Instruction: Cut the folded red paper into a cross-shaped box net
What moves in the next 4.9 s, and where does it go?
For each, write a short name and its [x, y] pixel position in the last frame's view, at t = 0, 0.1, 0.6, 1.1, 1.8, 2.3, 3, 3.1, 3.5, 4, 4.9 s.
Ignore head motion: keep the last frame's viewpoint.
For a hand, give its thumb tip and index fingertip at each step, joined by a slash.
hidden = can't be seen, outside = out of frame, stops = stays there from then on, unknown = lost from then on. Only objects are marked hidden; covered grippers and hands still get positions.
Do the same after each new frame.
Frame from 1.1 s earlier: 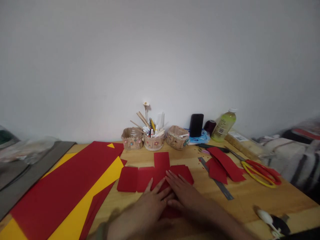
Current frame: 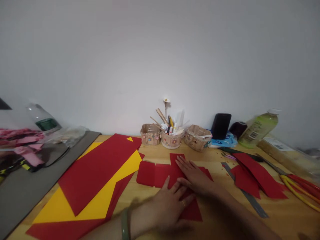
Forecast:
red cross-shaped paper box net: [180, 177] [179, 176] [181, 168] stops
yellow tweezers: [171, 121] [171, 121] [171, 121] [171, 121] [171, 122] [175, 109] [191, 123] [178, 118] [171, 121] [168, 117] [168, 117]
left hand: [199, 229]/[196, 194] [199, 228]/[196, 194] [197, 227]/[191, 189] [188, 203]/[191, 191] [187, 199]/[191, 192] [188, 205]/[191, 190] [187, 204]/[191, 189] stops
right hand: [177, 179]/[176, 161] [176, 173]/[175, 158] [178, 161]/[176, 156] [174, 120]/[173, 119] [172, 123]/[172, 121] [180, 107]/[180, 107] [190, 119]/[187, 113] [185, 115]/[181, 108] [174, 121]/[173, 120] [171, 131]/[173, 129] [173, 130]/[172, 126]

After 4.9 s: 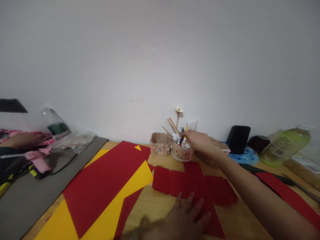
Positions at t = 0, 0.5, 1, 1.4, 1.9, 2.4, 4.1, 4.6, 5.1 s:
red cross-shaped paper box net: [195, 185] [194, 185] [195, 186] [195, 185] [194, 185] [194, 185] [203, 191] [200, 189] [200, 189]
wooden basket with teal flower: [219, 147] [219, 147] [219, 147] [219, 147] [219, 147] [219, 147] [219, 147] [219, 147] [214, 153]
left hand: [207, 232]/[208, 217] outside/[209, 215] outside/[208, 215] outside/[208, 216] [206, 235]/[208, 216] outside/[208, 215] outside/[210, 219] outside/[210, 217] outside/[210, 217]
right hand: [185, 141]/[184, 137] [185, 142]/[184, 138] [184, 141]/[183, 137] [184, 141]/[183, 137] [186, 134]/[185, 132] [180, 143]/[180, 142] unknown

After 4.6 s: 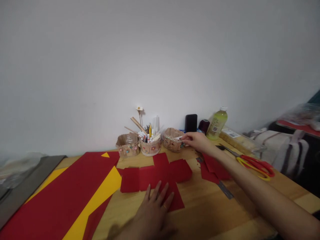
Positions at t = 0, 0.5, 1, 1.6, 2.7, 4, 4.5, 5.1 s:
red cross-shaped paper box net: [163, 175] [163, 174] [163, 174] [163, 175] [165, 185] [174, 192] [175, 193] [172, 193]
white pen with grey band: [180, 137] [181, 137] [173, 140] [178, 132] [237, 212] [200, 235] [224, 205] [188, 164]
small white pen cap: hidden hidden hidden [166, 141] [155, 222] [164, 161] stops
right hand: [185, 140]/[185, 138] [178, 140]/[176, 137] [172, 141]/[171, 138] [190, 121]/[187, 126] [201, 195]/[207, 213] [198, 233]/[186, 227] [200, 199]/[198, 202] [175, 161]/[178, 170]

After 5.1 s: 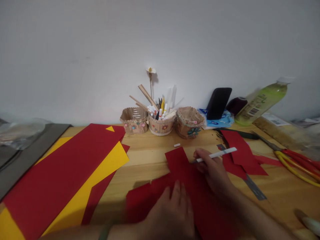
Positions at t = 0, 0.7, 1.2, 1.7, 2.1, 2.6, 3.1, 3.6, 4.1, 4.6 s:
red cross-shaped paper box net: [189, 187] [186, 173] [185, 173] [206, 215] [206, 211] [199, 190] [188, 172] [188, 171] [193, 179] [191, 176]
white pen with grey band: [216, 155] [236, 156] [240, 191] [246, 198] [212, 154] [207, 154] [209, 159] [210, 158] [209, 154] [207, 155]
left hand: [189, 203]/[187, 192] [181, 199]/[183, 186] [177, 197]/[172, 187] [192, 214]/[186, 213] [193, 204]/[181, 187] [199, 201]/[182, 190] [185, 182]/[182, 190] [184, 185]/[182, 192] [187, 195]/[180, 193] [189, 190]/[183, 194]
right hand: [196, 147]/[197, 158] [200, 140]/[196, 145] [204, 174]/[197, 173] [208, 178]/[200, 176] [187, 150]/[188, 159] [182, 154]/[190, 158] [184, 155]/[192, 161] [183, 156]/[192, 161] [184, 153]/[193, 158] [182, 156]/[190, 158]

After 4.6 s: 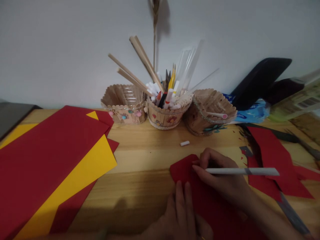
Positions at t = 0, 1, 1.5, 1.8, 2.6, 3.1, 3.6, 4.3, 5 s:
white pen with grey band: [238, 171] [244, 171] [243, 171] [239, 172] [238, 174] [239, 174] [238, 174] [250, 184] [230, 173]
left hand: [202, 218]/[192, 220] [198, 215]/[187, 214] [201, 217]/[190, 217] [200, 217]/[190, 217] [200, 213]/[195, 218] [195, 207]/[193, 217] [198, 207]/[195, 217] [199, 207]/[195, 215] [196, 210]/[195, 216]
right hand: [194, 164]/[207, 170] [197, 160]/[211, 169] [195, 161]/[208, 168] [194, 164]/[207, 171] [192, 164]/[206, 173] [194, 165]/[207, 174] [192, 164]/[206, 173] [195, 167]/[209, 177] [187, 164]/[199, 173]

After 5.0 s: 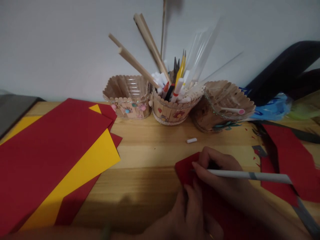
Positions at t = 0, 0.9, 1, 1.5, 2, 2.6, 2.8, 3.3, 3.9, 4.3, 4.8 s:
left hand: [204, 212]/[202, 217] [198, 209]/[197, 209] [198, 210]/[197, 209] [198, 212]/[198, 211] [198, 209]/[199, 211] [198, 209]/[192, 207] [195, 210]/[190, 208] [196, 209]/[199, 211] [198, 210]/[198, 211] [202, 210]/[199, 211] [197, 210]/[198, 209]

